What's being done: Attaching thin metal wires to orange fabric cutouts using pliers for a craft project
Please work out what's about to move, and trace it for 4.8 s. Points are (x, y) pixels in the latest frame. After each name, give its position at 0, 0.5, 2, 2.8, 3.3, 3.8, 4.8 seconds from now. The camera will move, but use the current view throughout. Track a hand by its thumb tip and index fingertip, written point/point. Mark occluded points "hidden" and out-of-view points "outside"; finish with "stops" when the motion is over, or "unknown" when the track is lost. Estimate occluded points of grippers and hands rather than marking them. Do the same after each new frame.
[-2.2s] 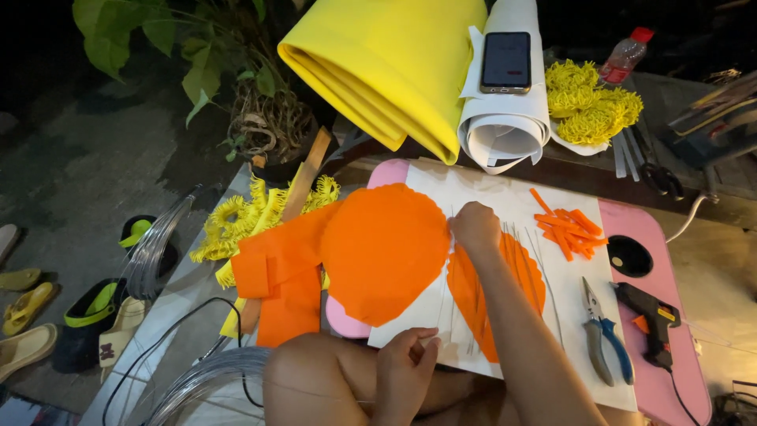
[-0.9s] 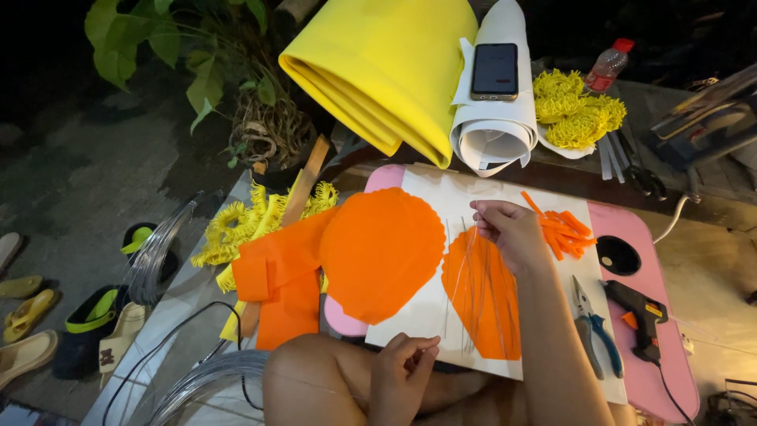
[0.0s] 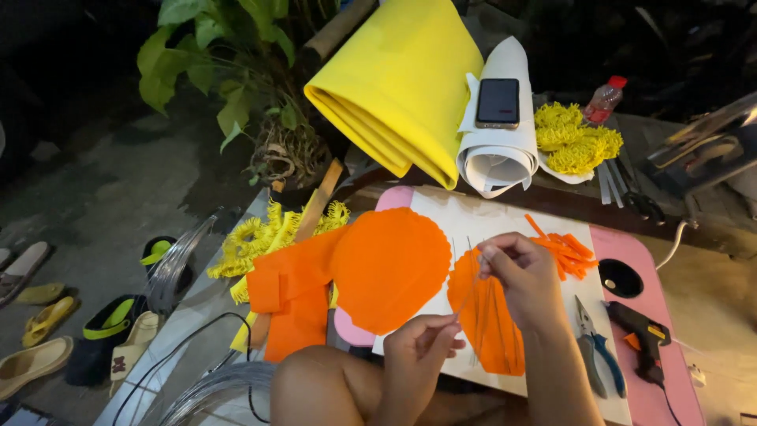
thin metal wire: (475, 277) (481, 296) (493, 288) (496, 287) (508, 286) (506, 284) (500, 283)
left hand: (454, 335)/(457, 324) (456, 344)/(459, 336) (480, 315)/(486, 308) (475, 311)/(480, 302) (471, 316)/(480, 308) (470, 321)/(477, 312) (454, 315)/(463, 310)
right hand: (490, 252)/(484, 248) (498, 268)/(490, 258) (493, 288)/(496, 272) (509, 274)/(502, 272) (530, 270)/(522, 268) (529, 268)/(522, 269) (514, 275)/(508, 276)

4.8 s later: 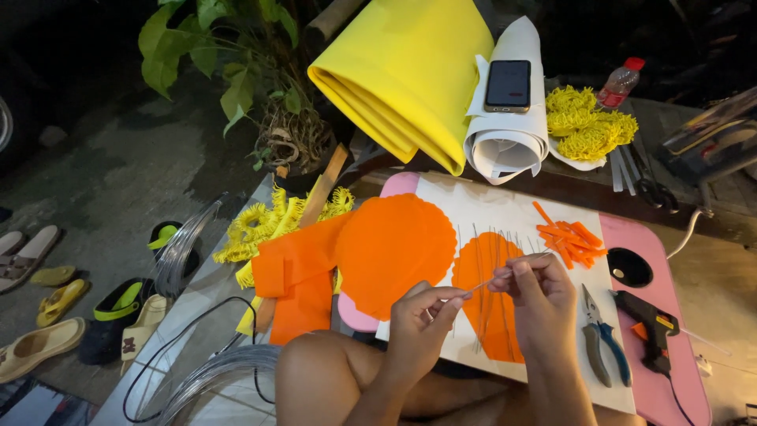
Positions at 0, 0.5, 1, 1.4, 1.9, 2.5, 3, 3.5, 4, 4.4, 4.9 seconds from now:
thin metal wire: (506, 273) (503, 279) (504, 281) (503, 280) (521, 256) (538, 257) (539, 263) (390, 235) (382, 231) stops
left hand: (459, 305)/(468, 300) (455, 312)/(464, 309) (457, 315)/(464, 312) (457, 316)/(462, 311) (451, 312)/(458, 308) (438, 322)/(442, 312) (441, 318)/(440, 311) (392, 304)/(390, 296) (352, 317)/(350, 311) (351, 322)/(349, 316) (353, 324)/(351, 319)
right hand: (521, 266)/(514, 267) (491, 284)/(481, 288) (491, 287)/(481, 286) (483, 291)/(479, 293) (485, 287)/(477, 284) (508, 274)/(501, 279) (504, 277)/(498, 278) (484, 288)/(486, 268) (465, 281)/(472, 265) stops

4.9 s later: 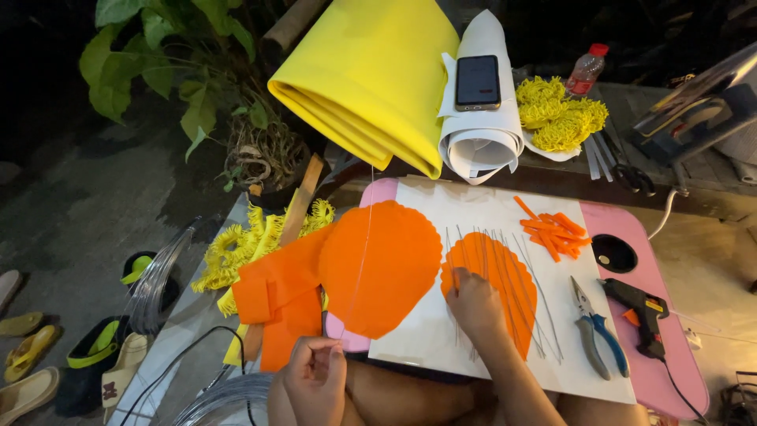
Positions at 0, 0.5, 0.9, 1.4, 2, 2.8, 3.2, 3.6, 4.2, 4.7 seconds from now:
thin metal wire: (363, 251) (361, 254) (357, 257) (367, 269) (358, 273) (360, 274) (359, 277) (365, 276) stops
left hand: (340, 353)/(338, 349) (335, 360)/(335, 355) (334, 365)/(334, 362) (332, 381)/(332, 375) (326, 400)/(326, 398) (330, 397)/(329, 395) stops
right hand: (456, 291)/(458, 274) (456, 287)/(461, 278) (468, 285)/(473, 274) (540, 288)/(545, 282) (549, 284)/(547, 281) (536, 287)/(533, 280) (539, 285)/(536, 279) (523, 287)/(524, 278) (525, 284)/(526, 277) (517, 286)/(517, 277)

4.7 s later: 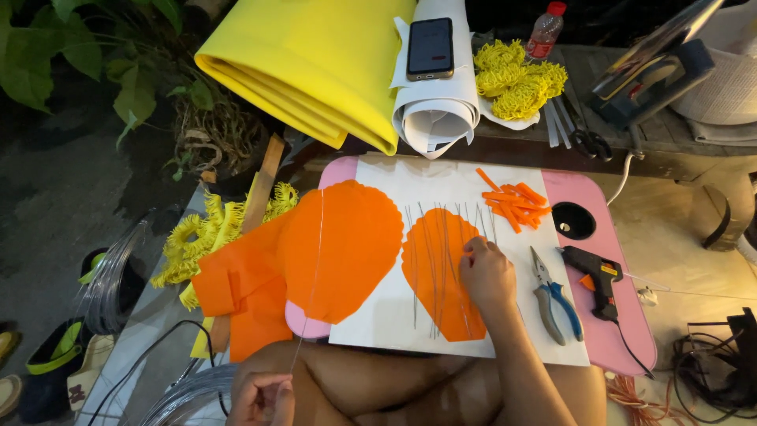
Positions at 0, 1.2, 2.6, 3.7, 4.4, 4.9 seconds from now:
right hand: (470, 260)/(470, 252) (455, 258)/(455, 251) (447, 268)/(446, 260) (520, 281)/(501, 270) (435, 282)/(441, 274) (440, 227)/(438, 224)

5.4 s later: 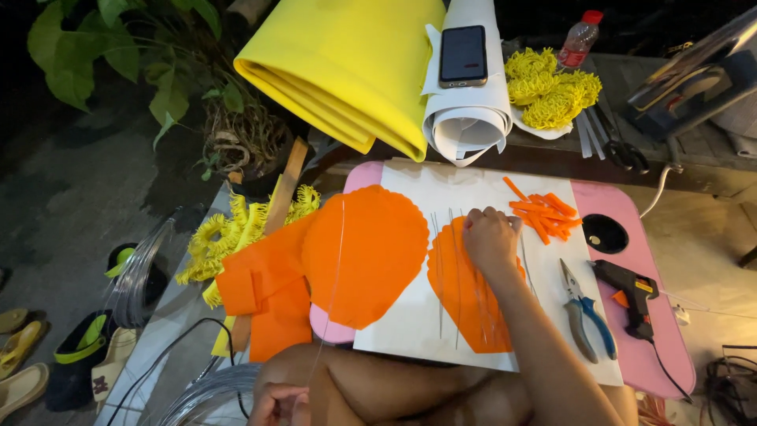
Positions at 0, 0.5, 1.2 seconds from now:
right hand: (471, 224)/(472, 226) (487, 241)/(490, 247) (477, 240)/(484, 252)

